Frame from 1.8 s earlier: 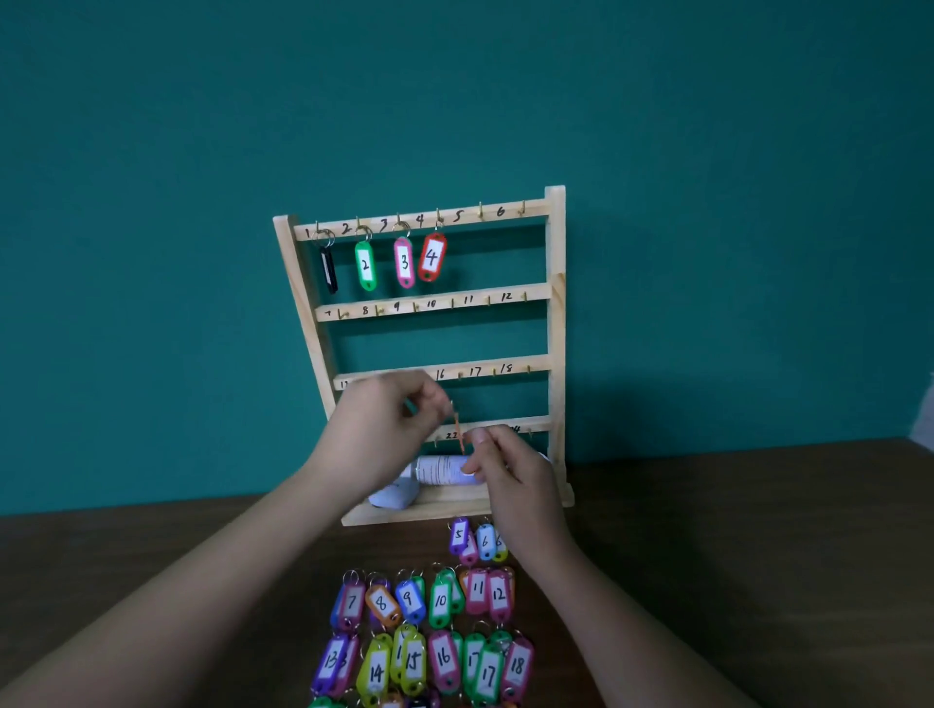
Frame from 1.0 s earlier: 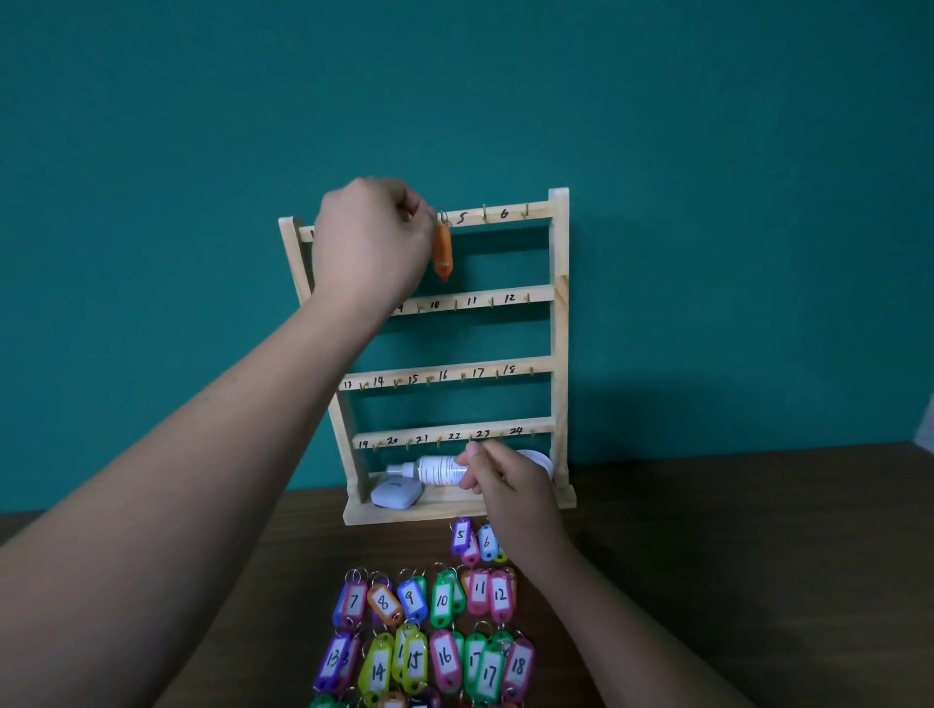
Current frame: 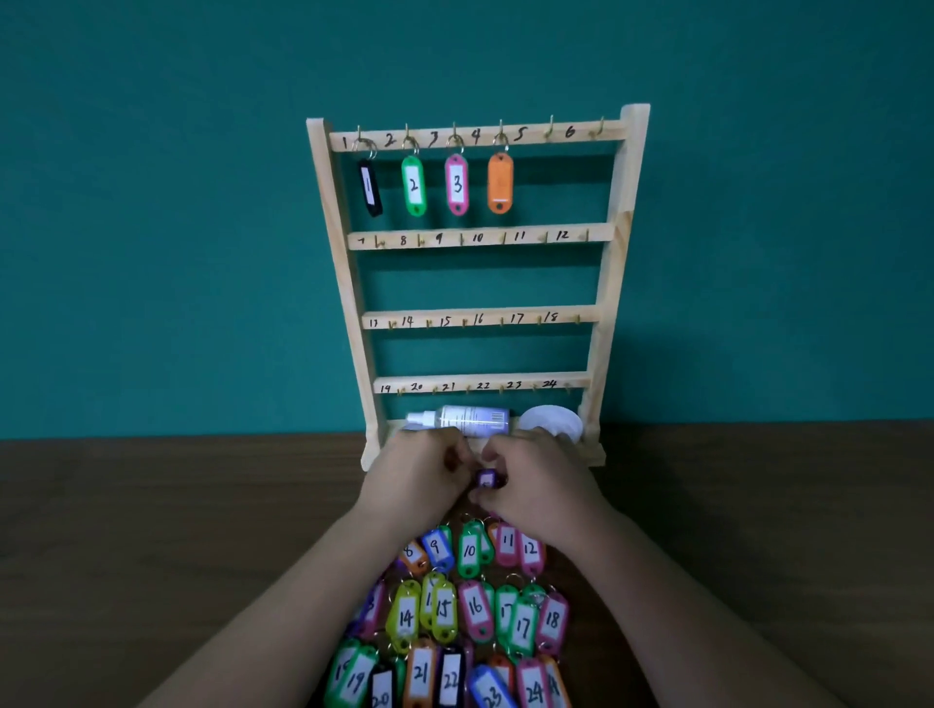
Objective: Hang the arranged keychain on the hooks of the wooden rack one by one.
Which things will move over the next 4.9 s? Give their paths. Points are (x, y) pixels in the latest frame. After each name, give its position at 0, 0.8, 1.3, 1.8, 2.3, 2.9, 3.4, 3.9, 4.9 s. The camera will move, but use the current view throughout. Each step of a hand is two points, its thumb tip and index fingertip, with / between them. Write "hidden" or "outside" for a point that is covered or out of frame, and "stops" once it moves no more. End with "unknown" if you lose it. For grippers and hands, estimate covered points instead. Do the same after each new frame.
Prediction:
purple key tag number 5: (486, 477) (485, 444) (499, 431) (506, 433) (501, 422) (533, 293) (546, 126) (533, 168) (533, 168)
pink key tag number 5: (506, 509) (506, 509) (504, 511) (509, 499) (486, 446) (465, 407) (459, 390) (438, 379) (454, 415)
left hand: (463, 461)/(467, 464) (466, 477)/(468, 476) (486, 506)/(501, 492) (492, 489)/(495, 491) (466, 451)/(462, 451) (466, 414)/(456, 412) (464, 394)/(467, 396) (438, 366)/(456, 373) (459, 388)/(461, 411)
right hand: (468, 480)/(481, 453) (478, 453)/(485, 437) (500, 423)/(497, 414) (503, 425)/(501, 414) (499, 420)/(492, 410) (540, 265)/(532, 271) (573, 117)/(558, 123) (579, 164)/(575, 164) (458, 374)/(458, 384)

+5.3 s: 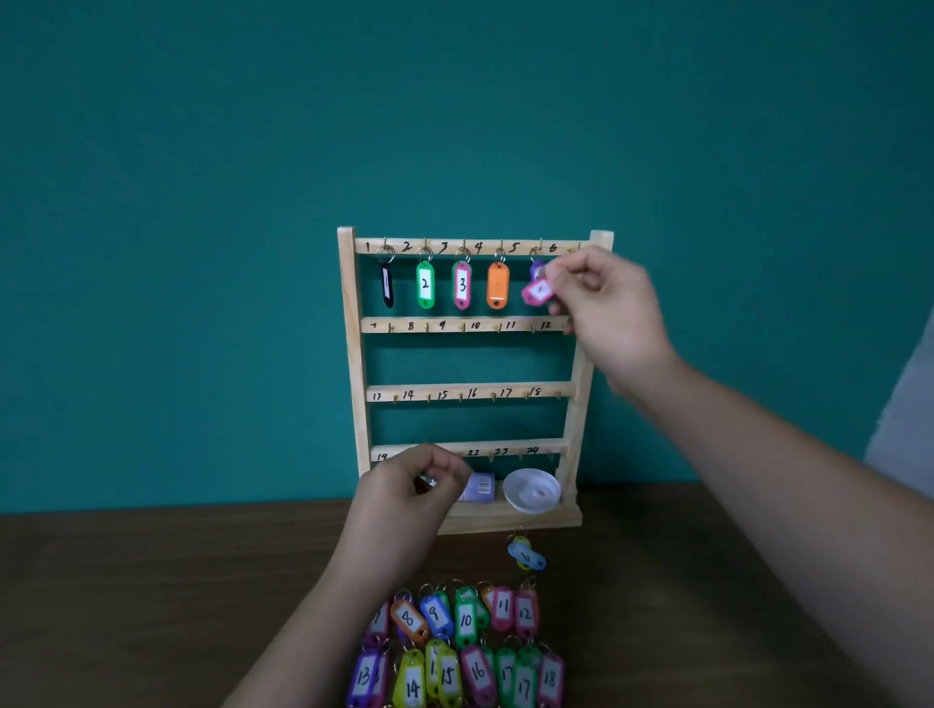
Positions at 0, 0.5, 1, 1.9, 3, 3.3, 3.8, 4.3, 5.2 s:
pink key tag number 5: (539, 290) (538, 236) (546, 265) (595, 549) (595, 553) (595, 554) (543, 344) (538, 269) (536, 286)
left hand: (459, 466)/(466, 477) (460, 478)/(469, 481) (466, 482)/(475, 484) (468, 498)/(470, 510) (476, 515)/(480, 529) (465, 549)/(465, 554) (460, 553)/(462, 554) (462, 550)/(462, 549) (470, 552)/(468, 554)
right hand: (555, 274)/(545, 283) (563, 233)/(552, 247) (562, 239)/(551, 256) (561, 457)/(565, 467) (582, 543)/(588, 533) (587, 524)/(590, 535) (561, 320)/(557, 334) (558, 242)/(550, 256) (524, 500)/(530, 500)

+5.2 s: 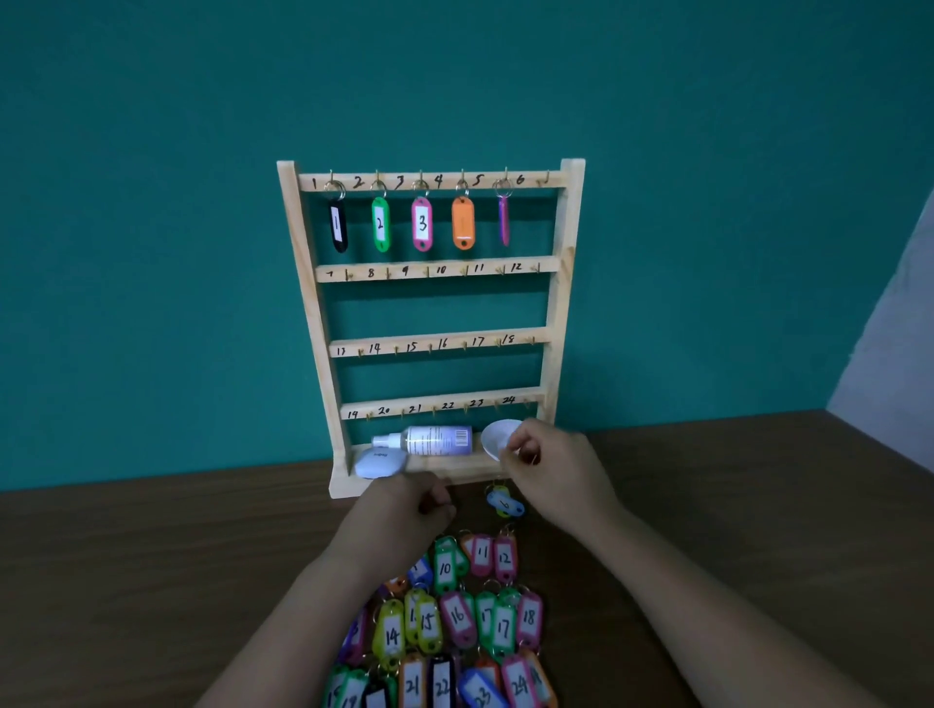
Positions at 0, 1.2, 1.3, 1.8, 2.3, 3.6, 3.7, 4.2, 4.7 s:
light blue key tag number 6: (506, 504) (522, 486) (522, 485) (485, 475) (505, 477) (546, 272) (555, 228) (548, 220) (538, 221)
yellow key tag number 6: (502, 496) (502, 496) (502, 496) (491, 506) (480, 515) hidden hidden (466, 459) (466, 435)
left hand: (447, 505)/(445, 508) (451, 506)/(451, 509) (454, 505)/(454, 509) (471, 484)/(468, 478) (464, 502)/(467, 499) (455, 437)/(458, 443) (458, 434)/(457, 440) (458, 432)/(454, 441) (449, 408)/(450, 412)
right hand: (500, 452)/(506, 451) (502, 476)/(502, 485) (503, 477)/(502, 486) (484, 461)/(478, 473) (498, 455)/(491, 458) (549, 243)/(548, 242) (560, 196)/(560, 197) (559, 184)/(557, 191) (481, 316)/(486, 324)

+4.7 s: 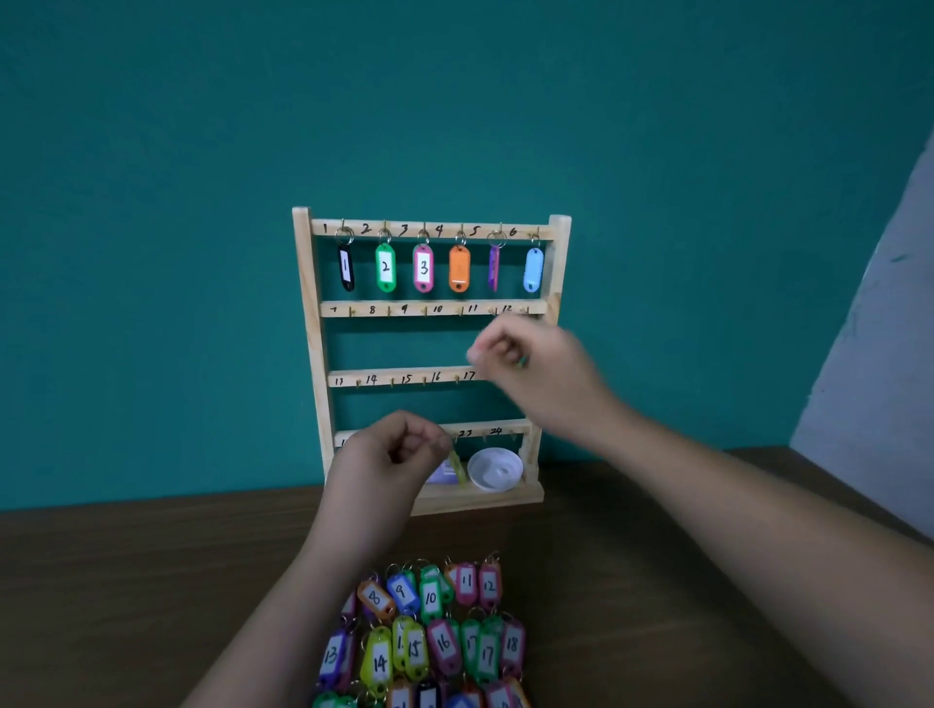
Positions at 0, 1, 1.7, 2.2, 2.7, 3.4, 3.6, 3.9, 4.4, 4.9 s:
yellow key tag number 6: (457, 466) (519, 305) (533, 269) stops
blue key tag number 7: hidden hidden (331, 603) (331, 603) (331, 603) (375, 581) (383, 582) (395, 580) (432, 576) (487, 552)
pink key tag number 7: (349, 603) (349, 603) (349, 603) (349, 603) (349, 603) (393, 570) (402, 569) (414, 559) (445, 556) (468, 548)
left hand: (442, 439)/(443, 443) (420, 437)/(431, 438) (387, 483)/(395, 483) (342, 542)/(351, 542) (340, 566)/(338, 568) (386, 530)/(378, 538) (389, 532)/(387, 536) (393, 535)/(389, 528) (428, 533)/(425, 522) (442, 507)/(440, 504)
right hand: (474, 354)/(479, 361) (522, 289)/(518, 292) (555, 271)/(549, 275) (458, 451)/(453, 451) (413, 550)/(409, 549) (385, 546)/(385, 550) (390, 546)/(395, 547) (405, 527)/(403, 532) (431, 530)/(432, 534) (461, 515)/(462, 528)

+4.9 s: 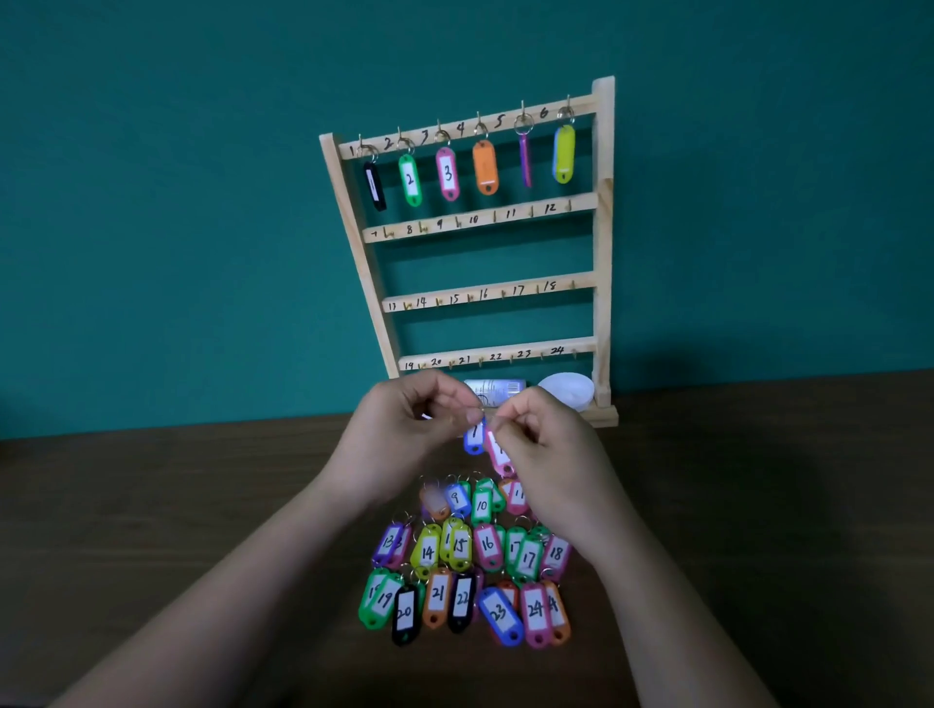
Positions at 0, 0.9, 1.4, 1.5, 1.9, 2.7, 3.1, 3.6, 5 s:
blue key tag number 7: (474, 435) (399, 255) (398, 267) (398, 267) (398, 267) (398, 267) (398, 267) (398, 267) hidden
pink key tag number 7: (501, 453) (515, 429) (525, 425) (526, 425) (528, 424) (389, 256) (394, 263) stops
orange key tag number 8: (433, 501) (433, 501) (433, 501) (433, 501) (433, 501) (433, 501) (433, 501) (433, 501) (441, 460)
left hand: (476, 414)/(474, 410) (381, 240)/(359, 237) (424, 324)/(423, 326) (458, 344)/(465, 354) (509, 393)/(512, 397) (369, 228)/(381, 232) (379, 241)/(386, 248) (428, 391)/(431, 388) (440, 429)/(429, 435)
right hand: (498, 423)/(495, 434) (516, 397)/(507, 407) (527, 390)/(516, 395) (529, 387)/(518, 393) (530, 392)/(523, 395) (522, 405)/(515, 406) (515, 424)/(507, 422) (508, 427)/(503, 429) (429, 462)/(440, 446)

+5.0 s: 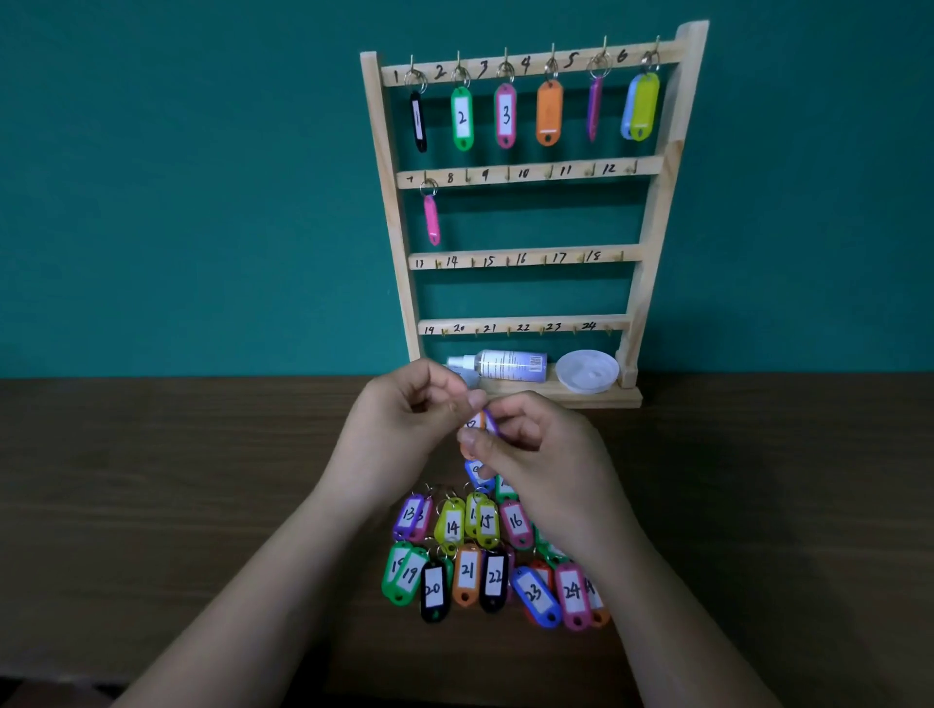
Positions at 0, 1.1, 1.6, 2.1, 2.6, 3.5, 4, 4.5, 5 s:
purple key tag number 8: (489, 431) (508, 442) (510, 455) (506, 337) (478, 198) (487, 214) (487, 214) (487, 214) hidden
orange key tag number 8: (474, 431) (516, 404) (516, 416) (547, 414) (549, 413) (570, 397) (564, 388) (496, 220) (473, 213)
left hand: (479, 398)/(465, 404) (498, 415)/(505, 405) (506, 425)/(495, 399) (484, 322)/(465, 311) (452, 172)/(454, 167) (548, 320)/(553, 332) (546, 352)/(551, 361) (462, 189)/(472, 201) (448, 177)/(452, 188)
right hand: (466, 432)/(475, 416) (522, 400)/(510, 390) (523, 405)/(513, 409) (550, 388)/(536, 399) (550, 389)/(537, 400) (579, 371)/(563, 369) (581, 370)/(563, 361) (574, 378)/(557, 383) (559, 392)/(546, 394)

